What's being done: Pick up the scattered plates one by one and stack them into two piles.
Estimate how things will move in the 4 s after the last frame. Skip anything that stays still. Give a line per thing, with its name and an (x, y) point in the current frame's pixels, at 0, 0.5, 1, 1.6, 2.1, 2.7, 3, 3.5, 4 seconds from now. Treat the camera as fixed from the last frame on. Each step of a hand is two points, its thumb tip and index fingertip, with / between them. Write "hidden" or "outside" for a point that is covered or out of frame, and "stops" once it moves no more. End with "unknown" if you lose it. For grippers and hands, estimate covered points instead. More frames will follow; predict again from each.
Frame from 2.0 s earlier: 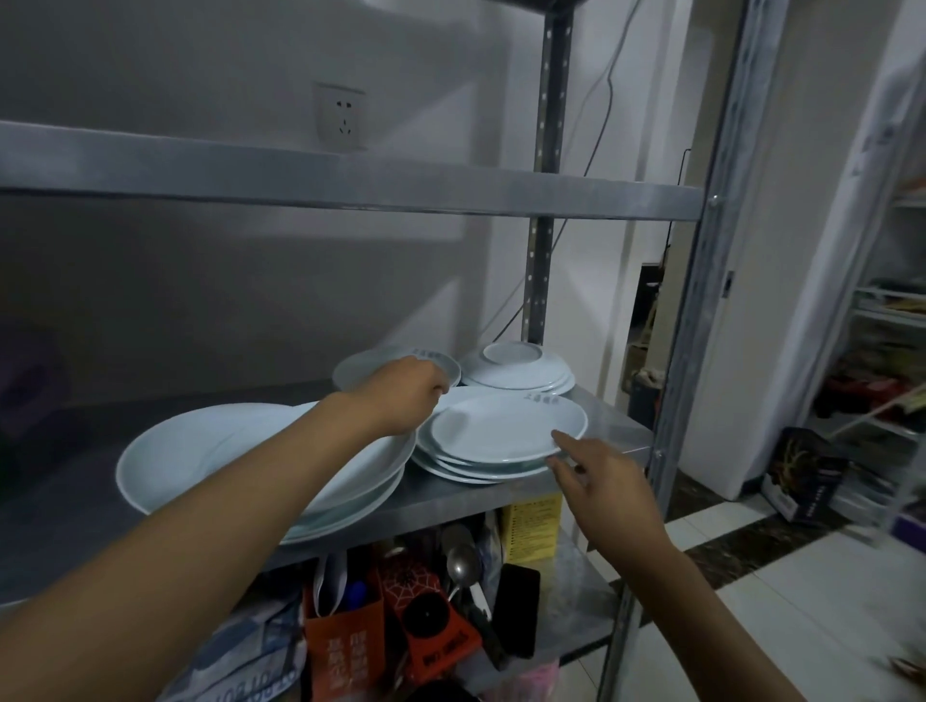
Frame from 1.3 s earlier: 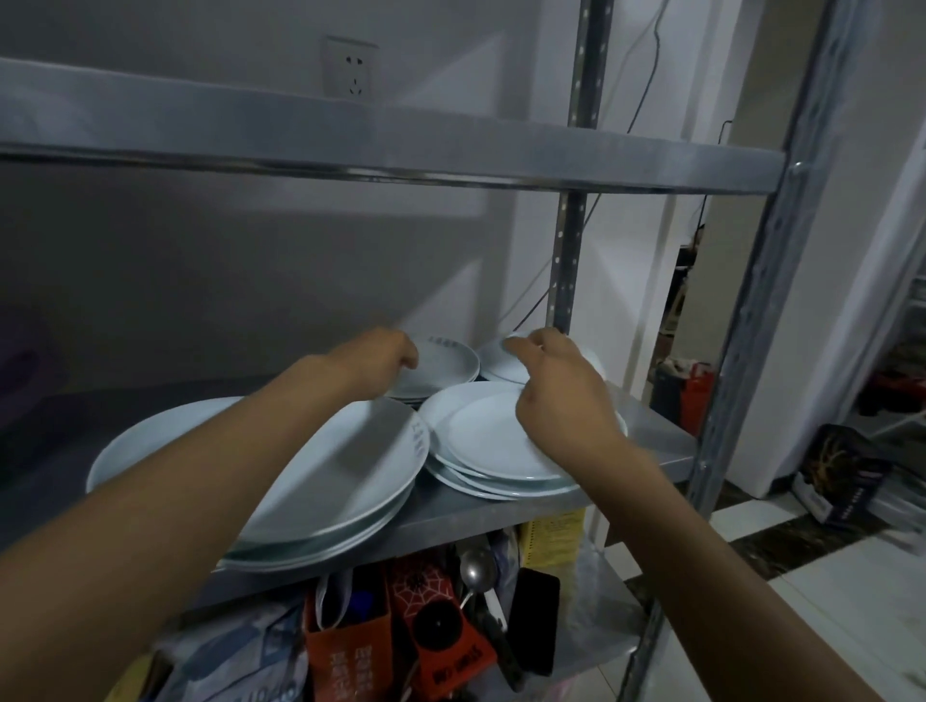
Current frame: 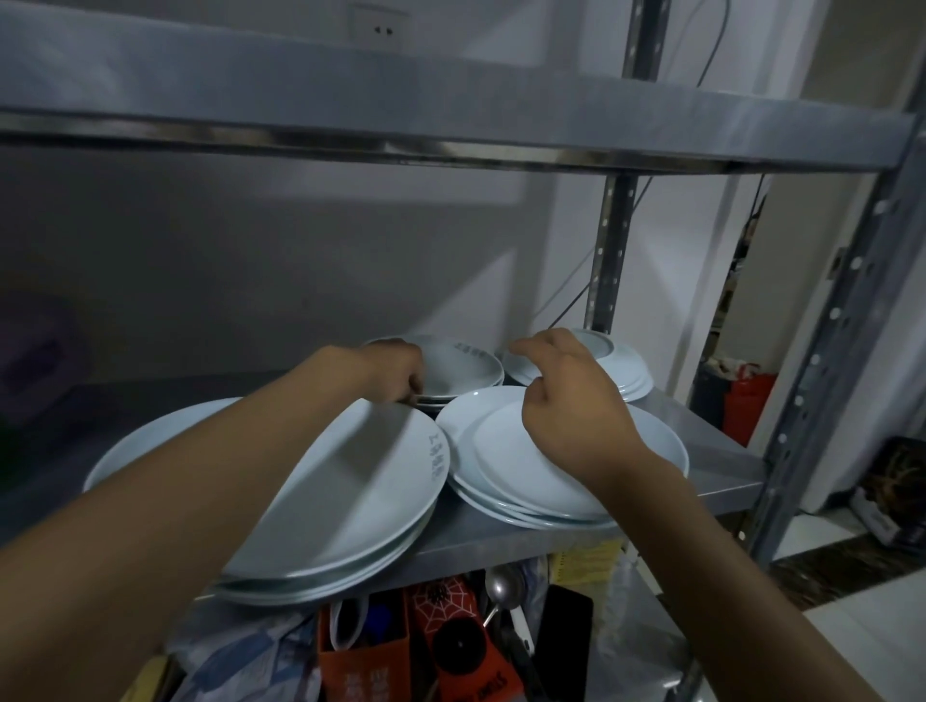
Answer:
large white plate: (434, 366) (433, 347) (367, 334) (174, 439) (218, 481) (238, 486) stops
large white plate: hidden (415, 374) (415, 374) (415, 374) (415, 374) (415, 374) (415, 374) (436, 369) (439, 364)
left hand: (406, 398)/(400, 398) (400, 324)/(408, 326) (292, 339)/(302, 340) (60, 500)/(114, 465) (61, 615)/(119, 563) (263, 412)/(300, 395) (394, 364)/(403, 347) (414, 406)/(416, 394) (404, 385)/(401, 393)
right hand: (544, 383)/(513, 341) (529, 387)/(499, 343) (502, 393)/(471, 345) (432, 442)/(402, 399) (411, 460)/(378, 426) (449, 423)/(419, 382) (482, 378)/(456, 345) (517, 350)/(493, 325) (524, 367)/(502, 345)

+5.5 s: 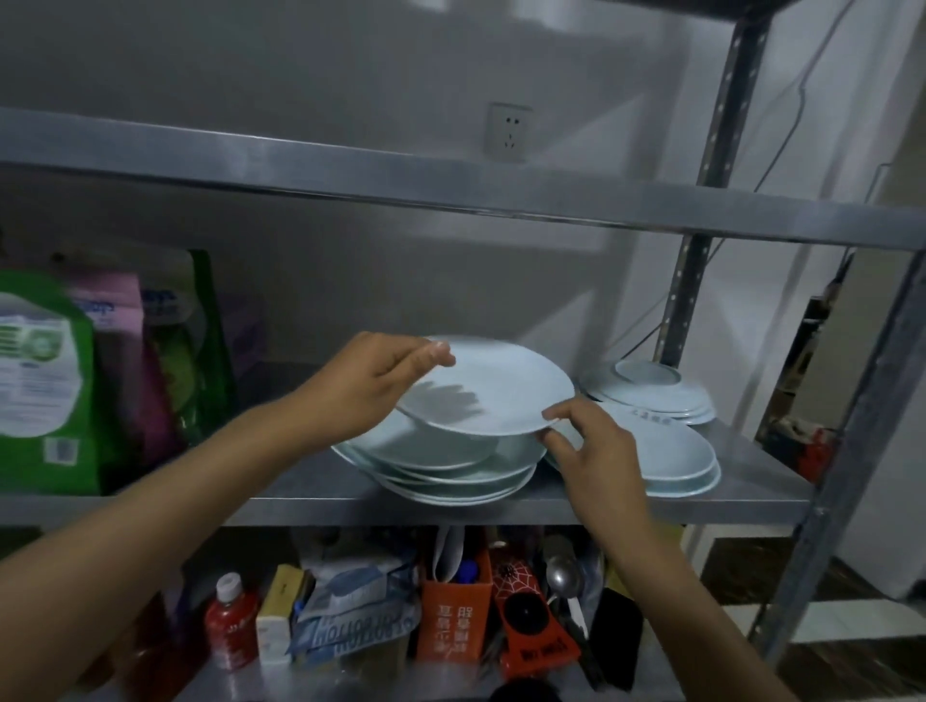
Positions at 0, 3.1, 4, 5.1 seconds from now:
large white plate: (480, 385) (472, 415) stops
small white plate: hidden (551, 315) (602, 386) (609, 414)
left hand: (445, 344)/(458, 360) (466, 345)/(480, 337) (533, 339)/(518, 354) (603, 365)/(580, 382)
right hand: (543, 428)/(545, 420) (597, 364)/(589, 332) (641, 454)/(641, 442) (684, 402)/(663, 391)

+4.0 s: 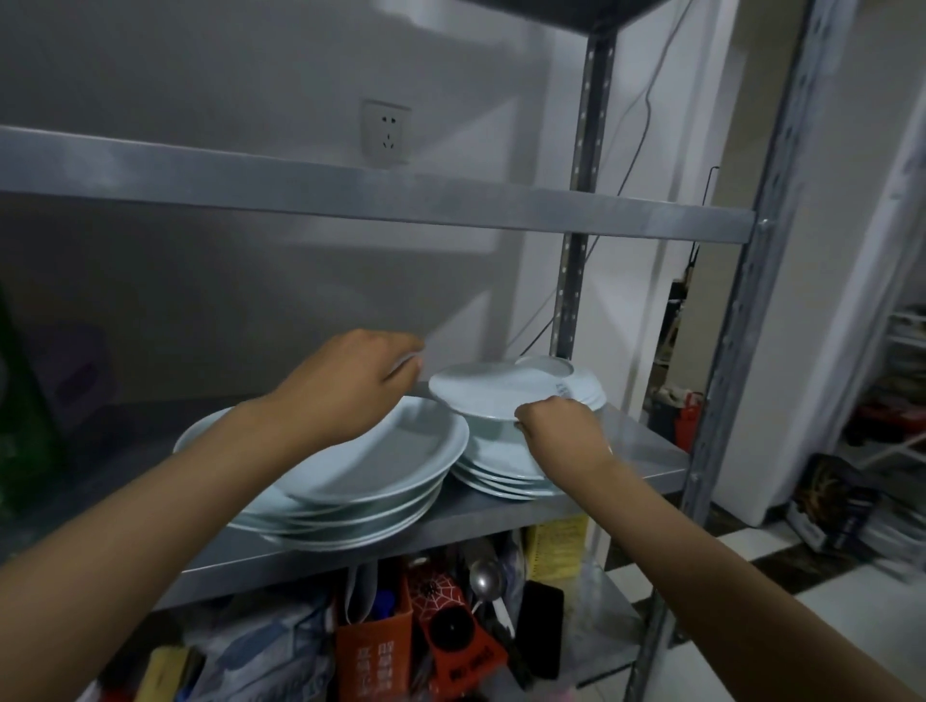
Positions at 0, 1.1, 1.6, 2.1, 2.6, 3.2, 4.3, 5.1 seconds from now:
small white plate: (501, 391) (510, 418) stops
small white plate: (572, 378) (572, 378) (572, 378) (560, 369) (566, 371) (603, 312) (559, 419) (555, 426)
left hand: (420, 355)/(408, 371) (499, 371)/(478, 390) (529, 381)/(523, 385) (536, 410)/(524, 406) (540, 422)/(523, 417) (535, 399)/(529, 388) (482, 402)/(486, 380) (574, 417)/(572, 394)
right hand: (543, 453)/(542, 443) (576, 397)/(558, 387) (576, 393)/(562, 358) (561, 408)/(556, 372) (585, 390)/(575, 369) (621, 348)/(616, 336) (621, 440)/(610, 438) (632, 393)/(627, 381)

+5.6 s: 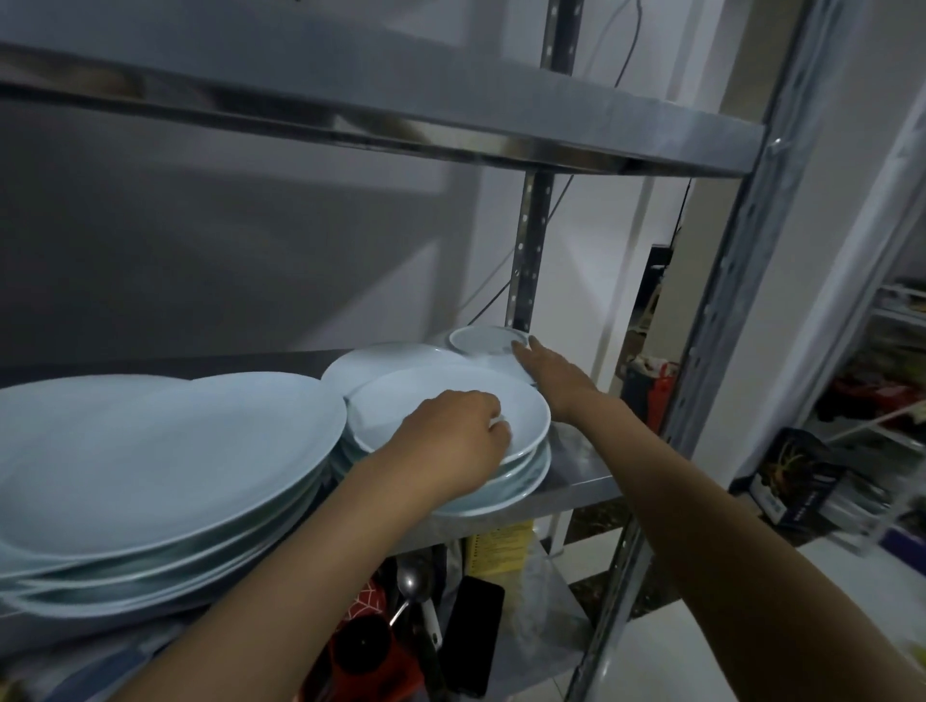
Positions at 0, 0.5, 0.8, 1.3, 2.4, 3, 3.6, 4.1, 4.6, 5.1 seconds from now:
large white plate: (489, 349) (496, 350) (500, 331) (543, 265) (366, 323) (2, 433) (51, 444) (60, 441) stops
small white plate: hidden hidden (483, 361) (483, 361) (483, 361) (483, 361) (483, 361) (483, 361) (483, 361) (500, 350)
left hand: (507, 414)/(495, 422) (498, 405)/(479, 437) (498, 406)/(480, 438) (508, 396)/(481, 408) (369, 409)/(335, 399) outside outside (324, 350)/(334, 314) (478, 387)/(475, 349) (475, 416)/(450, 416)
right hand: (512, 396)/(513, 341) (525, 384)/(528, 341) (570, 352)/(561, 326) (630, 288)/(629, 286) (506, 340)/(496, 346) (270, 324)/(284, 383) (313, 343)/(301, 360) (459, 306)/(446, 304) (533, 373)/(520, 348) (508, 391)/(504, 351)

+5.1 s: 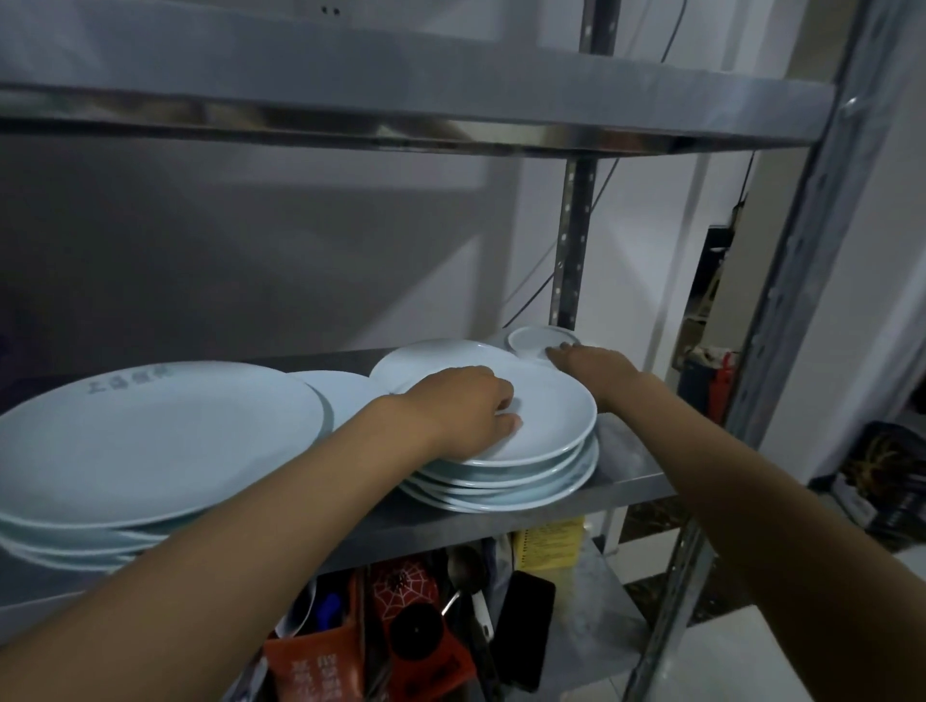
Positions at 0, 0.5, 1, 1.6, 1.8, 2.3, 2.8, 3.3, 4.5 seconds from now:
small white plate: (544, 346) (554, 292) (622, 269) (486, 305) (472, 325) (459, 363) (472, 382) (487, 385) (479, 380)
large white plate: hidden (549, 354) (549, 354) (549, 354) (549, 354) (549, 354) (549, 354) (548, 340) (561, 287)
left hand: (520, 413)/(495, 413) (519, 420)/(502, 415) (524, 379)/(542, 345) (393, 298)/(391, 298) (387, 350)/(373, 334) (386, 361)/(383, 345) (391, 369)/(379, 354) (458, 365)/(456, 358) (504, 413)/(485, 419)
right hand: (554, 387)/(550, 347) (611, 328)/(594, 300) (677, 295)/(694, 278) (573, 329)/(580, 298) (559, 319)/(566, 297) (603, 331)/(619, 306) (620, 389)/(606, 362) (550, 381)/(558, 343) (626, 323)/(620, 308)

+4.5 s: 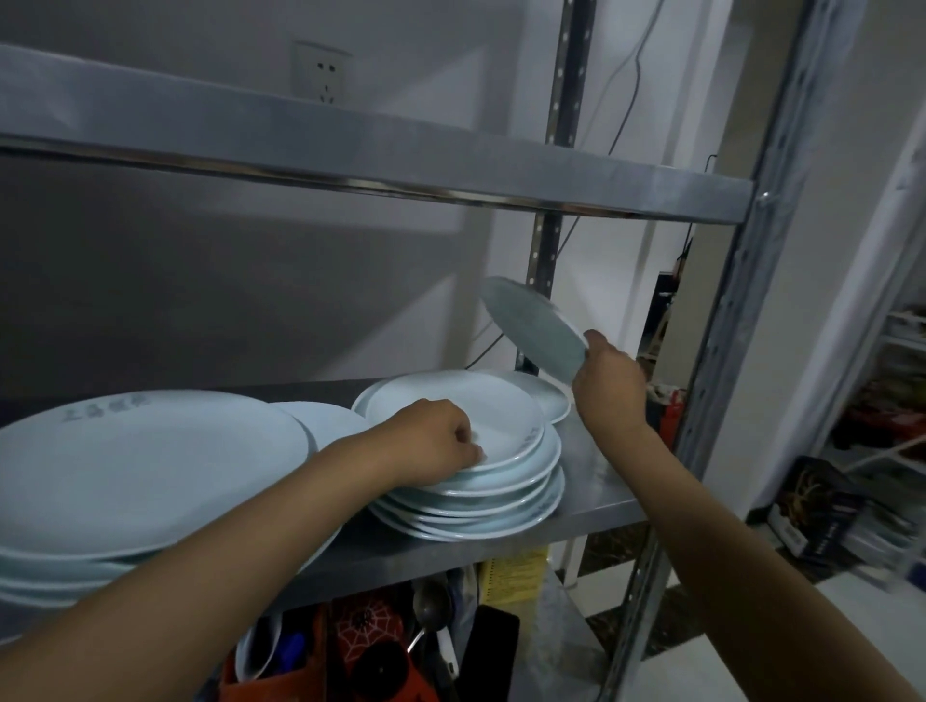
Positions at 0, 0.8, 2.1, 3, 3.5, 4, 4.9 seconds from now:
large white plate: (538, 330) (500, 333) (190, 472) (230, 466) stops
small white plate: (541, 397) (541, 397) (541, 397) (541, 397) (542, 392) (563, 367) (577, 387)
left hand: (485, 447)/(465, 451) (430, 385)/(418, 291) (194, 523)/(183, 524) (497, 418)/(502, 425) (542, 417)/(531, 398) (528, 413)/(523, 389) (527, 441)/(526, 440)
right hand: (595, 365)/(589, 350) (550, 374)/(548, 359) (460, 385)/(451, 377) (589, 381)/(572, 365) (528, 421)/(525, 431) (592, 399)/(580, 399) (654, 443)/(621, 423)

